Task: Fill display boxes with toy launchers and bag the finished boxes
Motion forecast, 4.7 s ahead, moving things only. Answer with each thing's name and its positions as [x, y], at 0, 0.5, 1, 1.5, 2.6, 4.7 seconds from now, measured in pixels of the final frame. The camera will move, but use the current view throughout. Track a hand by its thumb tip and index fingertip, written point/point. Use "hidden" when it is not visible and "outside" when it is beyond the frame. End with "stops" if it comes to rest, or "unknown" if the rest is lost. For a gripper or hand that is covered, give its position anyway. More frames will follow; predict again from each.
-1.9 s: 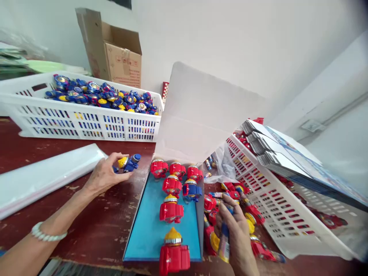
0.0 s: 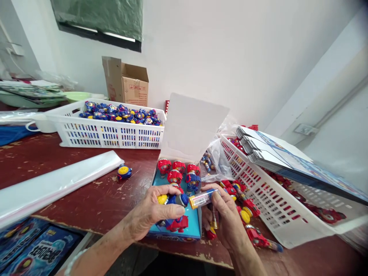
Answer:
blue toy launcher with yellow top: [171, 202] [168, 210] [163, 212] [163, 213] [159, 210] [159, 176]
clear candy tube with blue cap: [202, 199] [196, 204] [191, 213] [191, 215] [185, 210] hidden
clear candy tube with blue cap: [214, 217] [205, 230] hidden hidden hidden hidden
left hand: [184, 211]/[182, 198] [183, 219]/[186, 205] [176, 232]/[180, 213] [174, 229]/[181, 213] [170, 227]/[175, 209] [162, 183]/[165, 175]
right hand: [210, 194]/[203, 192] [203, 200]/[197, 198] [194, 224]/[193, 208] [195, 221]/[193, 208] [196, 213]/[192, 208] unknown

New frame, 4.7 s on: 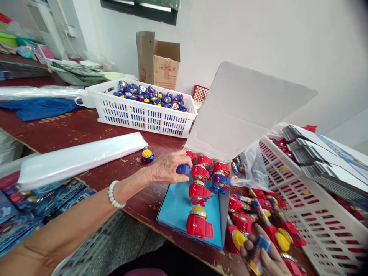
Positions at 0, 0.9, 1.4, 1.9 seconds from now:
blue toy launcher with yellow top: [147, 156] [150, 157] [142, 161] [163, 221]
left hand: [187, 178]/[191, 169] [155, 163]/[156, 152] [144, 155]/[148, 152] [176, 206]/[174, 203]

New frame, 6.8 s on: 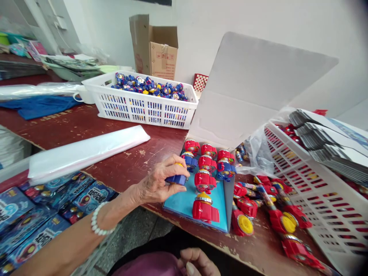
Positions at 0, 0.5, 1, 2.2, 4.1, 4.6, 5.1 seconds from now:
blue toy launcher with yellow top: [177, 176] [186, 178] [186, 176] hidden hidden [187, 173] [187, 173]
blue toy launcher with yellow top: hidden hidden hidden hidden hidden [164, 118] [181, 162]
left hand: [187, 189]/[191, 178] [191, 188]/[196, 180] [193, 179]/[197, 163] unknown

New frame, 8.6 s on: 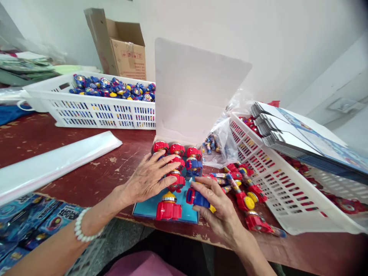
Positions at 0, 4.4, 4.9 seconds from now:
blue toy launcher with yellow top: [198, 198] hidden [194, 182]
left hand: [175, 178]/[181, 164] [118, 99]/[118, 101] [90, 66]/[104, 74]

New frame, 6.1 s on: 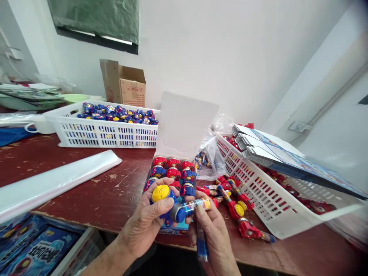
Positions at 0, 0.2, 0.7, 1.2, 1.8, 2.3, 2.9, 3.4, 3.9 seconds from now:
blue toy launcher with yellow top: [165, 202] [168, 210] [151, 212] [146, 217] [143, 220] [140, 223] [107, 248] [137, 208] [145, 210]
clear candy tube with blue cap: [195, 205] [203, 208] [180, 232] [174, 238] [171, 244] [166, 249] [138, 268] hidden hidden
clear candy tube with blue cap: [201, 240] [194, 250] hidden hidden hidden hidden outside outside outside
left hand: [173, 200]/[170, 183] [176, 207]/[170, 192] [164, 215]/[158, 200] [159, 219]/[155, 205] [153, 219]/[150, 207] [151, 220]/[149, 209] [107, 273]/[125, 229] [144, 213]/[146, 204] [150, 216]/[154, 205]
right hand: [196, 204]/[195, 194] [193, 208]/[187, 198] [177, 237]/[175, 217] [177, 244]/[174, 225] [175, 263]/[174, 237] [172, 265]/[172, 237] [150, 250]/outside [167, 261]/[165, 259] [171, 263]/[170, 262]

